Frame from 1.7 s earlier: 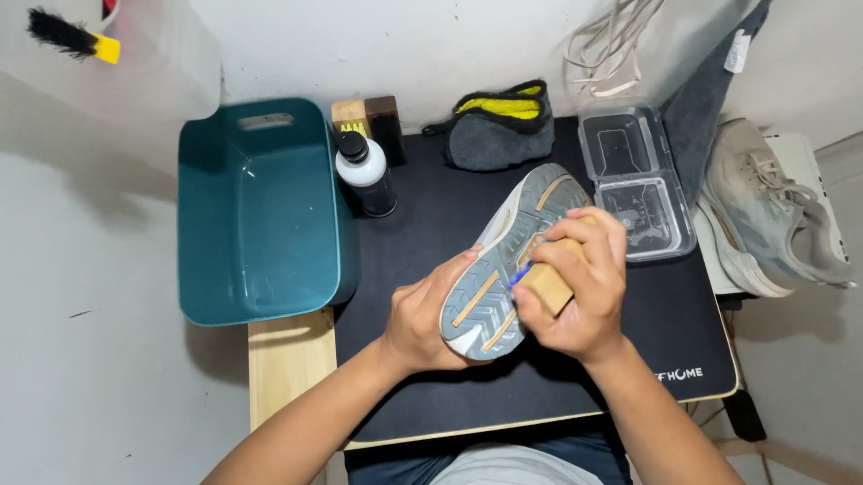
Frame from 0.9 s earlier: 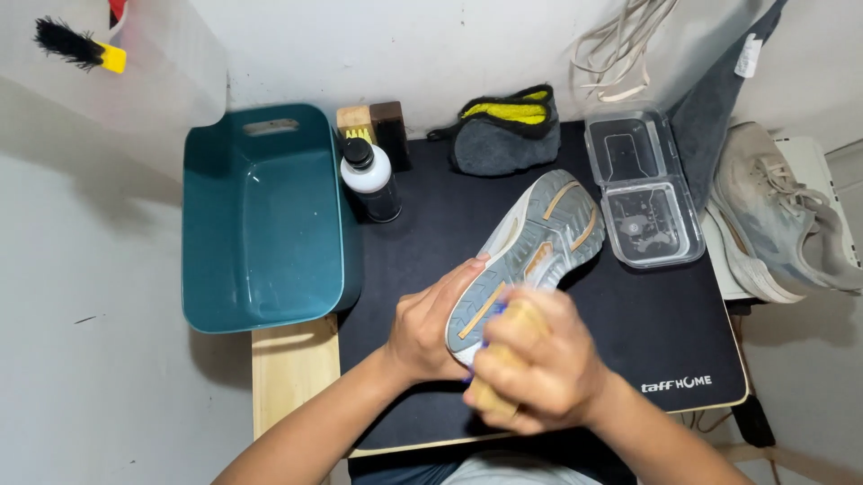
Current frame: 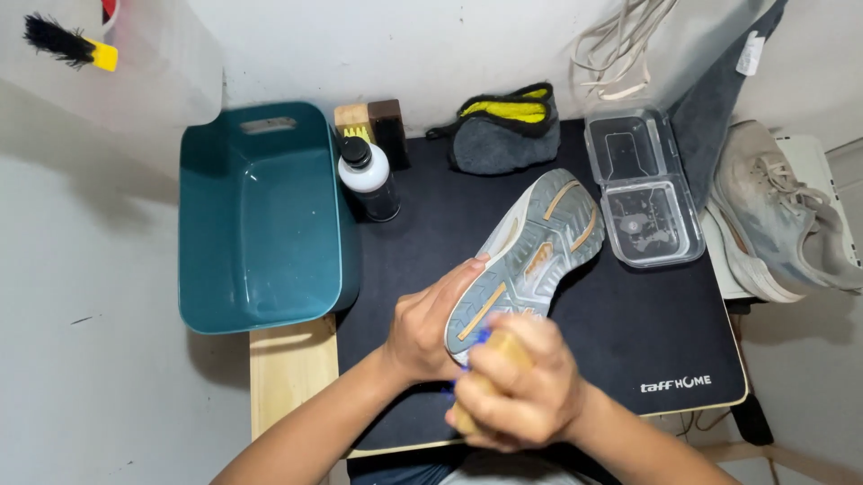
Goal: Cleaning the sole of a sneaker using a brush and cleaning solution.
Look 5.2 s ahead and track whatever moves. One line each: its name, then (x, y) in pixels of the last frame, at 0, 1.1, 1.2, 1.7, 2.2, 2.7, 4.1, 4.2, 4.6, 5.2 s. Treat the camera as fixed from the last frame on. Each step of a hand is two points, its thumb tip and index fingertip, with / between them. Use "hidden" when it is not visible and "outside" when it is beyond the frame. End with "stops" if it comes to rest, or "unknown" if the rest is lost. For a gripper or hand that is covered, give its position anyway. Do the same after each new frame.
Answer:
wooden brush with blue bristles: (487, 380) (542, 300) (543, 301) (540, 309) (515, 347) (504, 366) (506, 355) (476, 397) (499, 364) (478, 391)
left hand: (487, 334)/(476, 270) (494, 342)/(477, 272) (500, 349)/(478, 271) (510, 354)/(485, 269) (490, 338)/(476, 269) (493, 341)/(477, 269) (507, 350)/(481, 264) (506, 349)/(478, 266) (487, 335)/(476, 267) (483, 327)/(473, 266)
right hand: (455, 418)/(466, 384) (492, 318)/(511, 306) (500, 322)/(518, 296) (487, 343)/(510, 306) (479, 398)/(492, 350) (470, 424)/(481, 374) (464, 401)/(479, 359) (446, 434)/(447, 405) (460, 416)/(474, 369) (444, 433)/(456, 396)

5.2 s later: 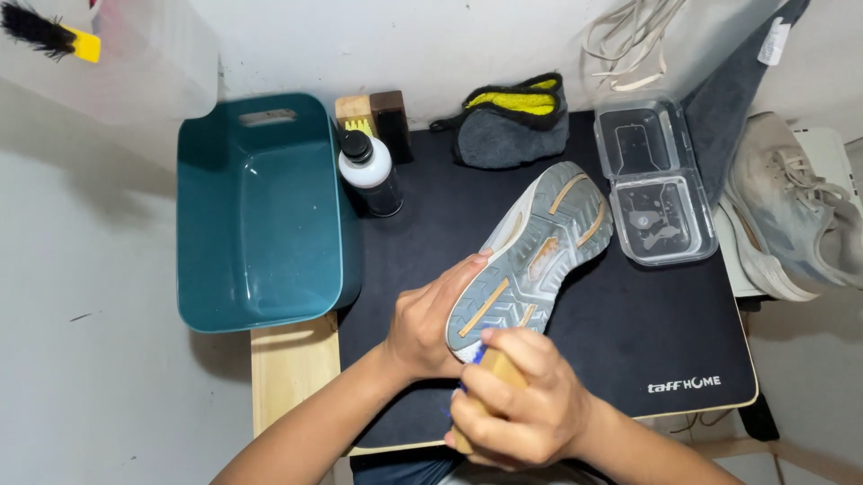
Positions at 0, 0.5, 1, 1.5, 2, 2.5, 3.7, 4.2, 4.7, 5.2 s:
wooden brush with blue bristles: (484, 396) (497, 380) (506, 375) (531, 334) (541, 325) (549, 294) (510, 355) (504, 371) (503, 387) (632, 294)
left hand: (490, 329)/(480, 266) (496, 336)/(482, 267) (509, 353)/(484, 266) (496, 349)/(478, 266) (500, 349)/(480, 267) (512, 359)/(482, 264) (495, 343)/(478, 265) (514, 357)/(484, 263) (498, 333)/(485, 268) (503, 353)/(463, 254)
right hand: (449, 439)/(461, 401) (463, 420)/(474, 386) (473, 418)/(478, 381) (492, 388)/(505, 342) (495, 361)/(518, 324) (506, 327)/(523, 292) (467, 400)/(483, 359) (458, 413)/(475, 378) (461, 432)/(482, 389) (648, 314)/(624, 278)

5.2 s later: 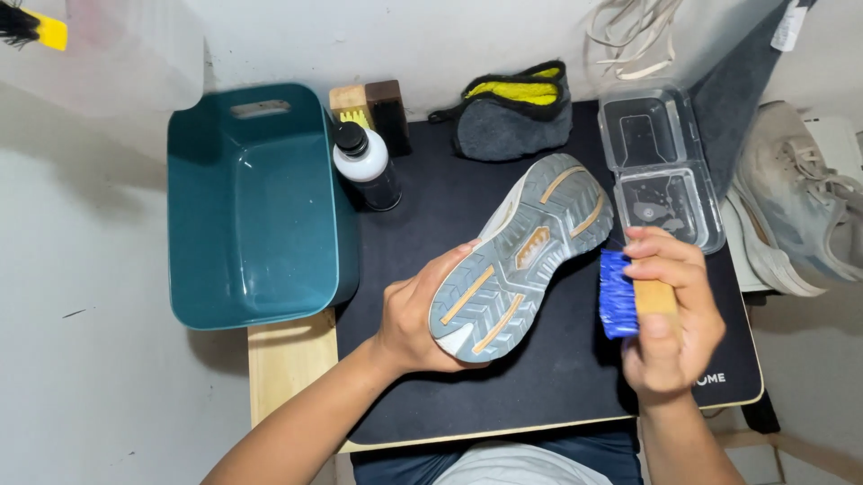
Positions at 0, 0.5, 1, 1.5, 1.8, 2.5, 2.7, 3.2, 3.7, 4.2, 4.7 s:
wooden brush with blue bristles: (638, 294) (678, 322) (603, 342) (565, 292) (551, 311) (504, 359) (541, 310) (547, 291) (530, 326) (563, 277) (561, 281)
left hand: (503, 353)/(462, 252) (495, 338)/(467, 262) (505, 337)/(481, 262) (512, 354)/(484, 268) (511, 363)/(474, 263) (489, 338)/(468, 264) (502, 349)/(464, 263) (505, 343)/(467, 261) (495, 357)/(463, 264) (509, 363)/(469, 256) (516, 372)/(472, 262)
right hand: (654, 315)/(630, 277) (703, 331)/(663, 289) (641, 357)/(596, 314) (521, 324)/(545, 278) (513, 362)/(525, 300) (457, 401)/(485, 350) (506, 358)/(518, 308) (512, 341)/(522, 286) (480, 379)/(541, 295) (527, 327)/(557, 246) (524, 319)/(561, 245)

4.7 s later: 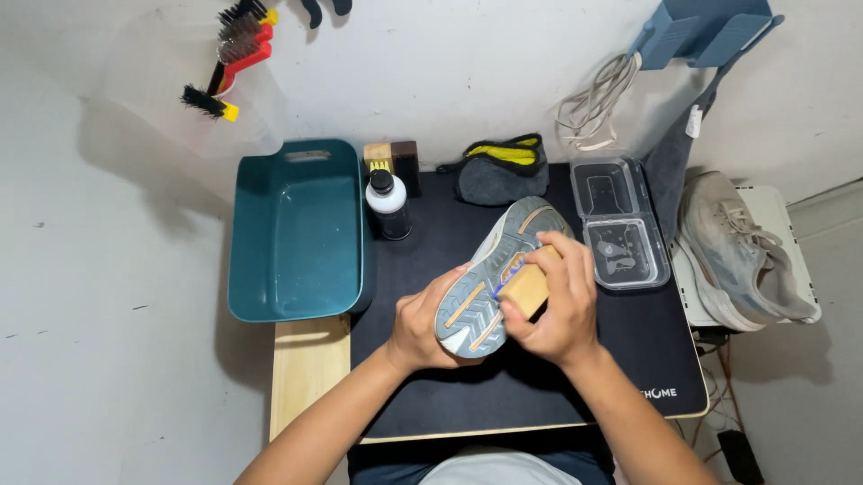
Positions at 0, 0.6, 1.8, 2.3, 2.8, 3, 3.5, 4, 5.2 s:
wooden brush with blue bristles: (527, 283) (467, 366) (500, 314) (480, 338) (464, 355) (534, 261) (521, 279) (499, 315) (538, 258)
left hand: (495, 354)/(466, 270) (475, 326)/(459, 269) (491, 349)/(464, 266) (475, 321)/(460, 264) (467, 310)/(460, 263) (489, 331)/(460, 265) (494, 339)/(466, 263) stops
right hand: (501, 307)/(529, 259) (446, 410)/(453, 350) (465, 349)/(487, 293) (455, 369)/(470, 319) (452, 400)/(448, 347) (507, 273)/(531, 243) (485, 301)/(512, 259) (465, 342)/(487, 292) (510, 276)/(533, 241)

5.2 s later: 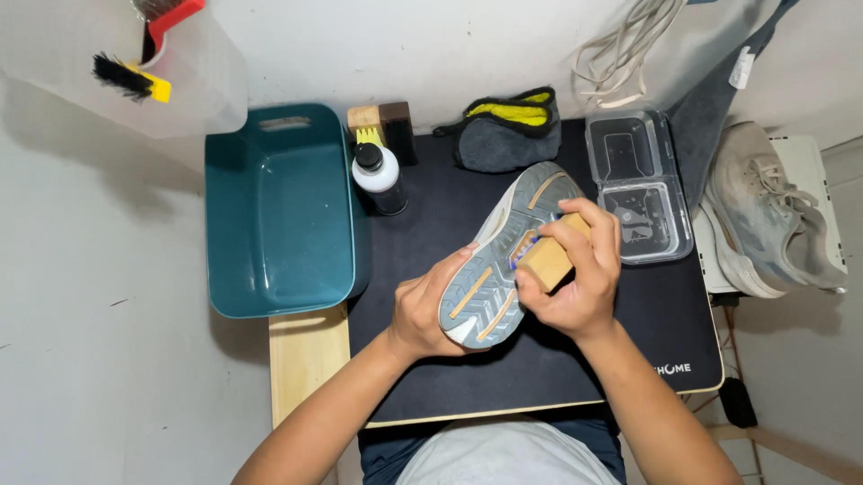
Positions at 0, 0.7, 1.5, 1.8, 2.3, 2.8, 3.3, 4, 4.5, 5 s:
wooden brush with blue bristles: (552, 252) (489, 344) (487, 355) (541, 281) (496, 335) (483, 355) (480, 358) (641, 314) (647, 313) (638, 296)
left hand: (507, 339)/(472, 253) (479, 316)/(467, 257) (498, 334)/(471, 259) (504, 335)/(473, 258) (482, 328)/(464, 260) (481, 322)/(466, 257) (497, 333)/(469, 258) (500, 339)/(459, 251) (505, 343)/(465, 256) (493, 342)/(453, 253)
right hand: (518, 274)/(544, 231) (484, 389)/(470, 341) (476, 410)/(462, 356) (501, 313)/(533, 260) (467, 370)/(486, 315) (473, 419)/(466, 346) (471, 407)/(458, 367) (715, 281)/(620, 291) (635, 337)/(662, 313) (604, 311)/(661, 262)

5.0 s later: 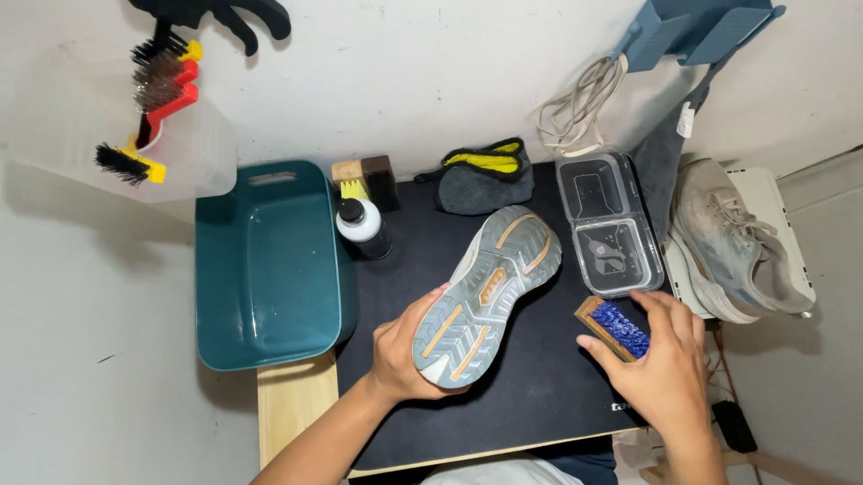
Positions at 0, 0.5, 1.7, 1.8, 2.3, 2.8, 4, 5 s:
gray sneaker with orange-striped sole: (487, 295) (481, 302) (497, 307) (498, 309) (498, 304) stops
gray and yellow microfiber cloth: (484, 179) (480, 178) (529, 325) (529, 340) (608, 367) (500, 352) (495, 353) (522, 409)
left hand: (477, 380)/(436, 295) (472, 384)/(435, 300) (484, 379)/(454, 310) (484, 382)/(455, 309) (483, 378)/(449, 303) stops
right hand: (584, 344)/(633, 294) (483, 191)/(534, 159) (540, 382)/(510, 313) (547, 402)/(515, 326) (613, 382)/(641, 376) (480, 397)/(482, 345) (481, 390)/(486, 342) (522, 413)/(509, 380)

